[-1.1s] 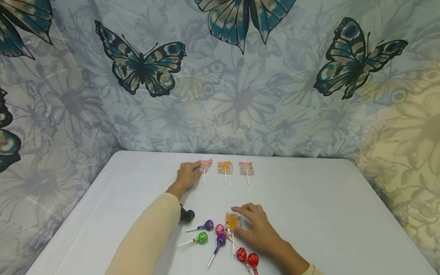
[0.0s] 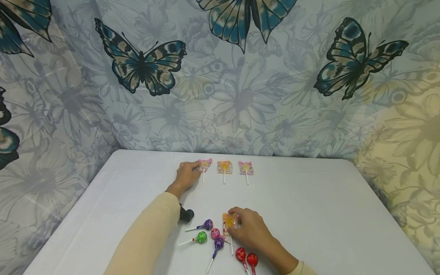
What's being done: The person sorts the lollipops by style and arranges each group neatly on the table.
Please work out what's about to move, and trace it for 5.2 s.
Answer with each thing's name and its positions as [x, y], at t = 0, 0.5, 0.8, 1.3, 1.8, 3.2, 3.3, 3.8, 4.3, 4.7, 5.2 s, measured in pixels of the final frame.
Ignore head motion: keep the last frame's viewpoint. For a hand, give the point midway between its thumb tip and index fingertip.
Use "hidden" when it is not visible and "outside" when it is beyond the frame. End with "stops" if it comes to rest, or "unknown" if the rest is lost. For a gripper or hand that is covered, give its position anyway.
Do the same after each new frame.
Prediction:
flat orange lollipop in square wrapper: [230, 223] [227, 223] [228, 224] [227, 219] [230, 214] [259, 177] [262, 173] [271, 161] [273, 157] [272, 157] [270, 158]
round red lollipop: [241, 256] [244, 252] [247, 248] [250, 242] stops
right hand: [233, 223] [231, 224] [231, 225] [232, 218] [235, 213] [267, 176] [270, 172] [280, 160] [282, 156] [280, 155] [277, 156]

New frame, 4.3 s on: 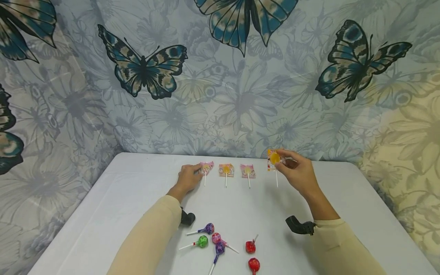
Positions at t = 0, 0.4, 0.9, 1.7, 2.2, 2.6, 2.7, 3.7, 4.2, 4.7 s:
flat orange lollipop in square wrapper: [274, 160] [273, 160] [271, 161] [268, 169] [266, 170] [264, 171] [264, 171] [267, 173] stops
left hand: [208, 169] [208, 169] [208, 169] [208, 169] [208, 169] [208, 169] [208, 169] [206, 160] [211, 164] [215, 181]
right hand: [283, 159] [282, 158] [279, 159] [276, 167] [274, 169] [273, 170] [273, 170] [281, 160] [283, 163] [287, 180]

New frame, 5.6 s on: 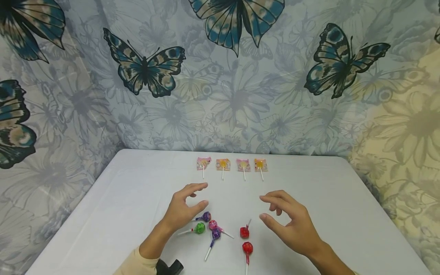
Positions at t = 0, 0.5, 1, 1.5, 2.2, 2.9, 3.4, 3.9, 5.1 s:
round purple lollipop: [204, 218] [204, 218] [204, 218] [207, 216] [206, 214] [202, 200] [193, 189] [195, 182] [197, 186]
left hand: [213, 194] [215, 201] [214, 205] [216, 213] [216, 214] [208, 198] [200, 188] [202, 179] [203, 183]
right hand: [267, 209] [257, 227] [250, 239] [248, 244] [249, 244] [248, 244] [248, 244] [247, 246] [247, 248]

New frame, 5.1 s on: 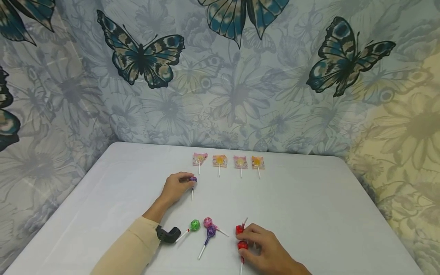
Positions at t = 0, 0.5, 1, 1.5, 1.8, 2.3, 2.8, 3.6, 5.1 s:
round red lollipop: [243, 249] [243, 249] [243, 249] [242, 249] [242, 248] [246, 241] [245, 215] [227, 175] [208, 182]
right hand: [243, 247] [243, 247] [243, 247] [244, 248] [245, 246] [248, 237] [247, 212] [232, 173] [212, 179]

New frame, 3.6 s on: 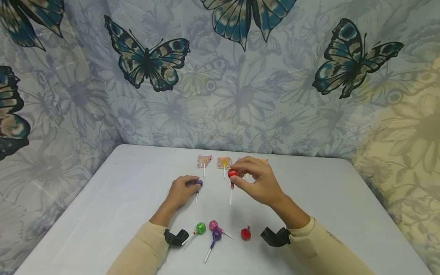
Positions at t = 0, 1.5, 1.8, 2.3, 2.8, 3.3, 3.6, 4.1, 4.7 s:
round red lollipop: [232, 177] [213, 184] [213, 185] stops
right hand: [238, 176] [217, 181] [217, 183] [217, 183] [217, 184] [217, 186] [216, 186] [217, 184] [224, 178]

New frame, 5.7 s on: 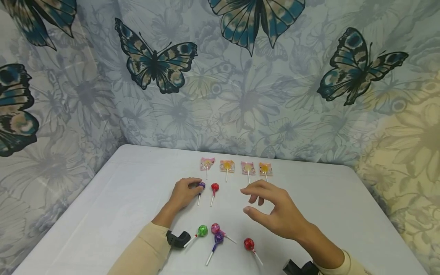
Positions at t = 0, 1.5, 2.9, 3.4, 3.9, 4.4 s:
round red lollipop: [250, 247] [250, 247] [252, 245] [256, 239] [265, 227] [258, 204]
right hand: [249, 203] [253, 235] [251, 244] [257, 237] [267, 225] [262, 205]

